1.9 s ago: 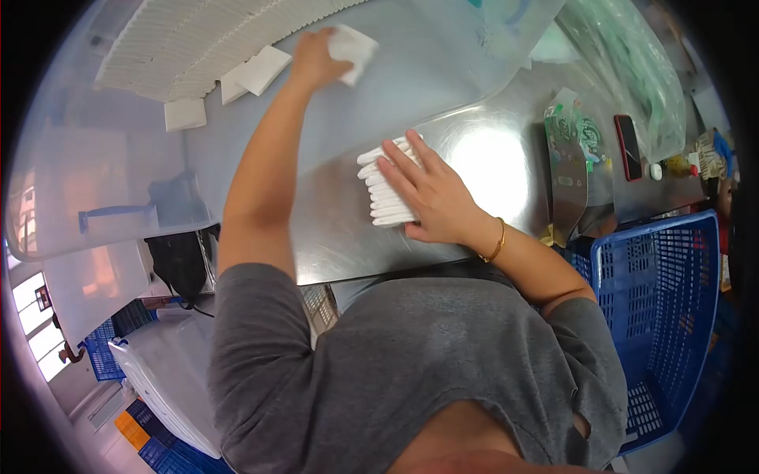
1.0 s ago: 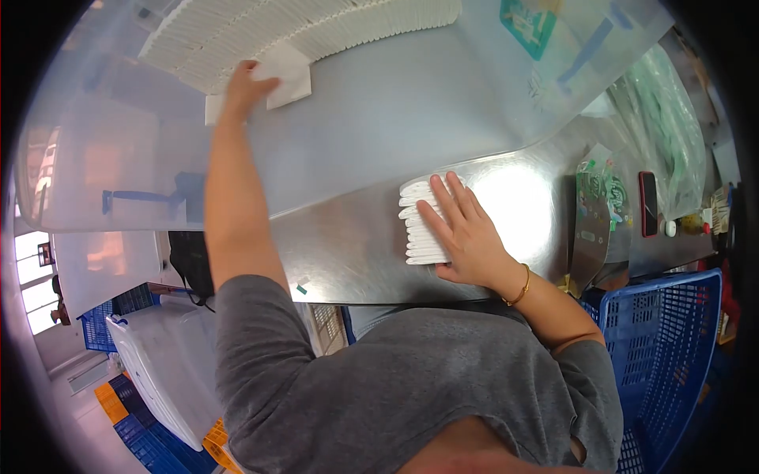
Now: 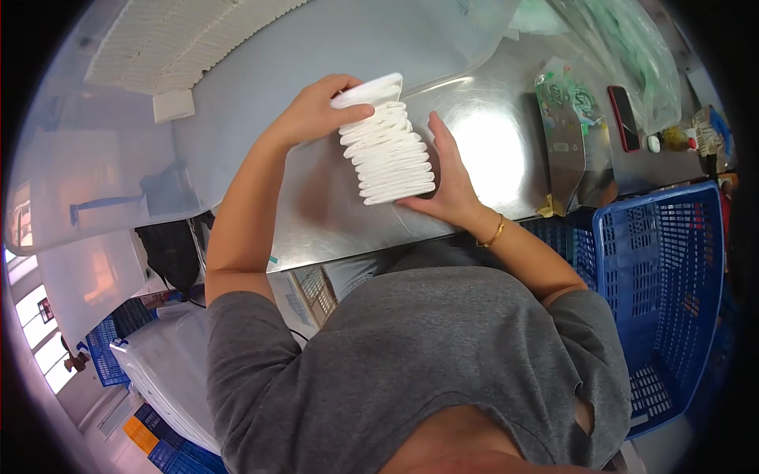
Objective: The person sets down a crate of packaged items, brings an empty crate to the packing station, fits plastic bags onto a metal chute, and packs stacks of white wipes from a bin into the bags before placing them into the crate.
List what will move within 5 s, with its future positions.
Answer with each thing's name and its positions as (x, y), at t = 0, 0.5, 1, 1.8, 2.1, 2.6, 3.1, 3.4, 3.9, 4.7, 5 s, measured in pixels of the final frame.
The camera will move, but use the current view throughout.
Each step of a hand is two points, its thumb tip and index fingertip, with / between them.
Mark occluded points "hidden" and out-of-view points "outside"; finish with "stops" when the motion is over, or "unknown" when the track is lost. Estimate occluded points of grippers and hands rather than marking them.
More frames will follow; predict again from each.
stack of white wipes: (389, 154) (391, 166) (328, 179) (525, 179) (605, 233) (583, 197) (585, 171) (589, 160) (566, 105) hidden hidden
green-printed plastic bag: (567, 107) (567, 107) (567, 107) (567, 107) (567, 107) (567, 107) (567, 107) (567, 107) (568, 94) (594, 44) (484, 152)
few folded white wipes: (369, 91) (392, 110) hidden hidden hidden hidden hidden hidden hidden hidden hidden
left hand: (368, 107)/(362, 94) (391, 120)/(386, 107) (273, 163)/(299, 148) (503, 136)/(521, 126) (620, 203)/(621, 200) (602, 168)/(604, 162) (614, 160)/(619, 145) (617, 196)/(622, 173) (614, 200)/(621, 172) (644, 19)/outside (449, 127)/(454, 127)
right hand: (402, 204)/(425, 123) (401, 214)/(424, 135) (362, 218)/(309, 197) (541, 230)/(541, 195) (607, 265)/(620, 230) (593, 232)/(598, 185) (592, 204)/(597, 177) (591, 209)/(599, 203) (583, 157)/(582, 145) (598, 77)/(601, 62) (553, 165)/(552, 132)

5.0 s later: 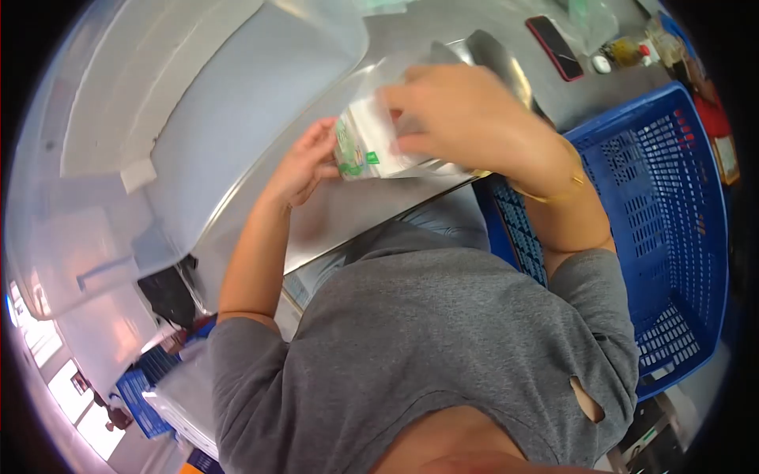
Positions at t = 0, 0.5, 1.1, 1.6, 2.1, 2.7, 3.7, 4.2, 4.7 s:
green-printed plastic bag: (370, 139) (324, 154) (391, 119) (628, 265) (591, 229) hidden hidden hidden (581, 225)
green-printed plastic bag: hidden hidden hidden hidden hidden outside outside (434, 11) (447, 20)
left hand: (328, 129)/(343, 125) (323, 231)/(321, 198) (373, 102)/(337, 105) (600, 136)/(594, 116) (384, 79)/(380, 72) outside (411, 20)/(398, 2) (408, 39)/(402, 30) (454, 79)/(433, 51)
right hand: (402, 128)/(390, 96) (361, 208)/(376, 98) (408, 175)/(438, 107) (607, 272)/(612, 248) (578, 225)/(597, 201) outside outside (468, 31)/(470, 33) (502, 42)/(480, 40)

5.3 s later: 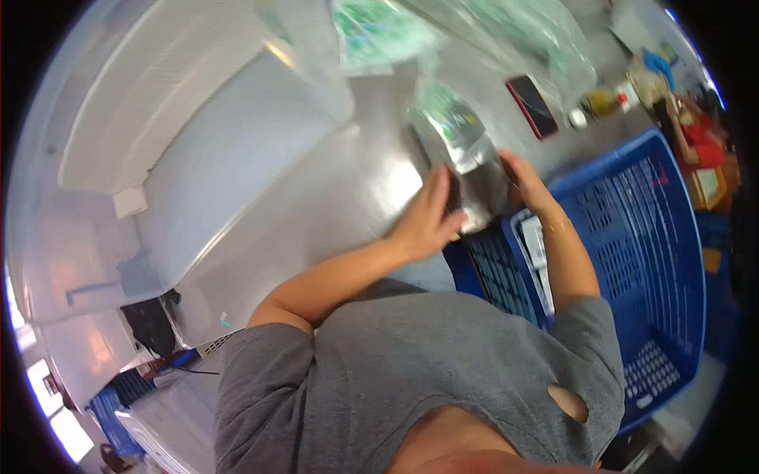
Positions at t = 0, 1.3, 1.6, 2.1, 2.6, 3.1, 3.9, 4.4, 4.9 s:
stack of white wipes: hidden hidden hidden hidden outside (323, 184) (306, 228) (306, 189) (307, 192)
left hand: (463, 218)/(444, 168) (165, 20)/outside (163, 21)/(165, 2) (160, 17)/(163, 5) (173, 11)/(166, 3) outside outside outside outside
right hand: (509, 160)/(488, 154) outside outside outside outside (344, 205)/(350, 174) (327, 242)/(318, 201) (320, 204)/(319, 168) (323, 211)/(320, 174)

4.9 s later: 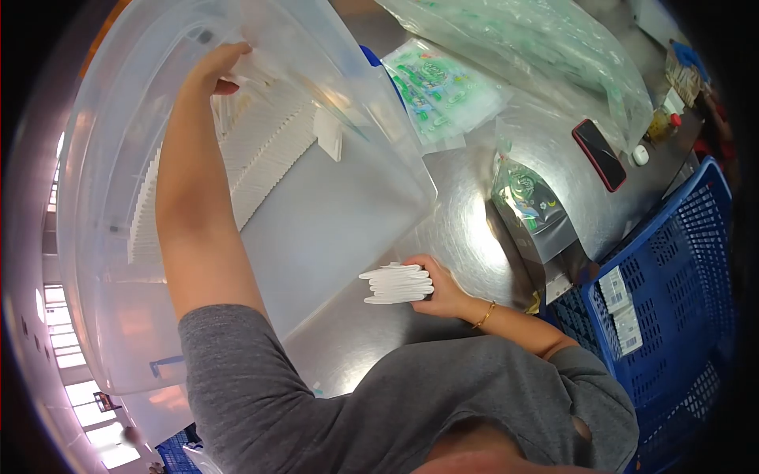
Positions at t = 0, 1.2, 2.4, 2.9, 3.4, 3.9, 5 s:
stack of white wipes: (397, 283) (398, 310) (378, 320) (377, 321) (383, 315) (390, 303) (389, 304)
few folded white wipes: (328, 133) (328, 133) (328, 133) (328, 133) (328, 133) (328, 133) (326, 187)
left hand: (249, 48)/(244, 53) (365, 301)/(333, 276) (342, 284)/(344, 266) (313, 315)/(357, 291) (322, 307)/(360, 283) (353, 264)/(365, 261) (333, 199)/(323, 165)
right hand: (414, 300)/(409, 266) (422, 325)/(402, 290) (403, 345)/(391, 273) (412, 341)/(398, 256) (408, 348)/(407, 301) (425, 328)/(369, 303) (415, 329)/(371, 296)

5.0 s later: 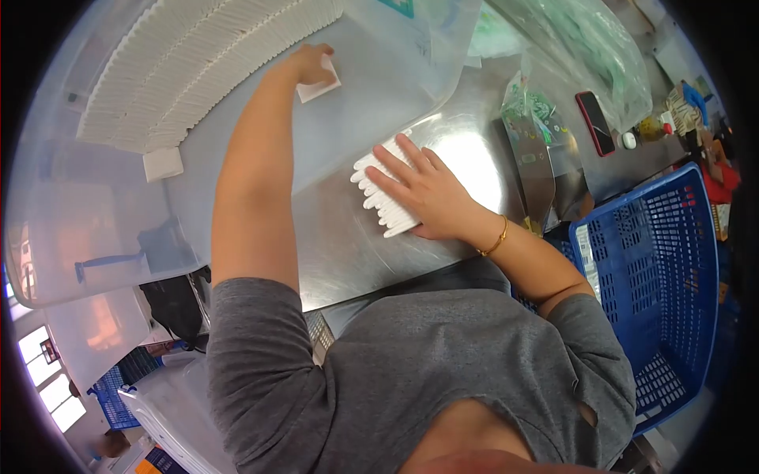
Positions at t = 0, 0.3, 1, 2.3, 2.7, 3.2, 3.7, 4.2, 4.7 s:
green-printed plastic bag: (530, 116) (530, 116) (530, 116) (530, 116) (530, 116) (530, 116) (527, 97) (544, 58) (429, 199)
stack of white wipes: (387, 190) (387, 190) (399, 199) (611, 254) (573, 208) (570, 178) (543, 104) hidden hidden
few folded white wipes: (319, 78) (343, 103) (401, 155) hidden hidden hidden hidden hidden hidden
left hand: (332, 82)/(329, 49) (346, 104)/(329, 95) (394, 163)/(380, 145) (606, 220)/(603, 198) (565, 174)/(569, 161) (587, 197)/(593, 167) (585, 201)/(593, 167) (600, 36)/(580, 5) (340, 164)/(332, 152)
right hand: (409, 227)/(373, 171) (411, 224)/(374, 170) (411, 235)/(419, 169) (593, 281)/(609, 254) (573, 240)/(571, 204) (553, 226)/(562, 216) (553, 151)/(550, 139) (570, 108)/(561, 93) (481, 243)/(464, 188)

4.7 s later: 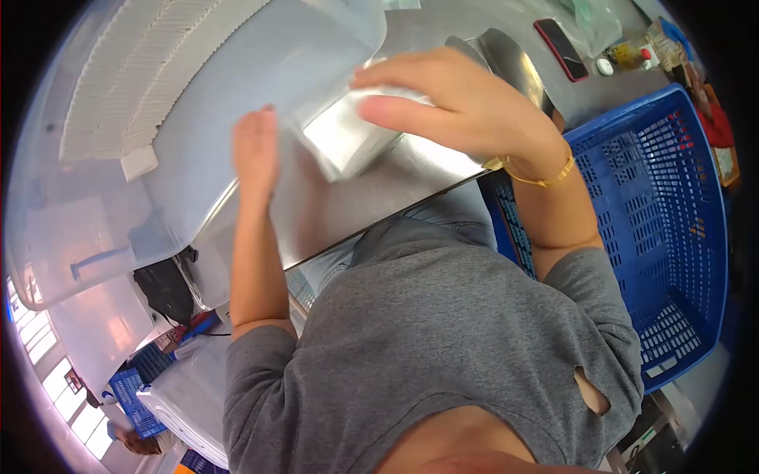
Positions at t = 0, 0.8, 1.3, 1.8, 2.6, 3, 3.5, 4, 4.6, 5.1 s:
green-printed plastic bag: (350, 128) (490, 121) (621, 309) (599, 280) hidden hidden hidden hidden hidden hidden
green-printed plastic bag: hidden hidden hidden hidden outside outside outside outside (453, 8) (468, 16)
left hand: (272, 117)/(269, 110) (501, 109)/(473, 102) (588, 142)/(579, 126) (453, 10)/(439, 12) outside outside outside outside (427, 35)/(418, 32) (463, 64)/(445, 42)
right hand: (390, 153)/(377, 107) (512, 170)/(567, 114) (609, 310)/(614, 289) (602, 262)/(620, 246) outside outside outside outside (484, 26)/(487, 22) (517, 38)/(499, 38)

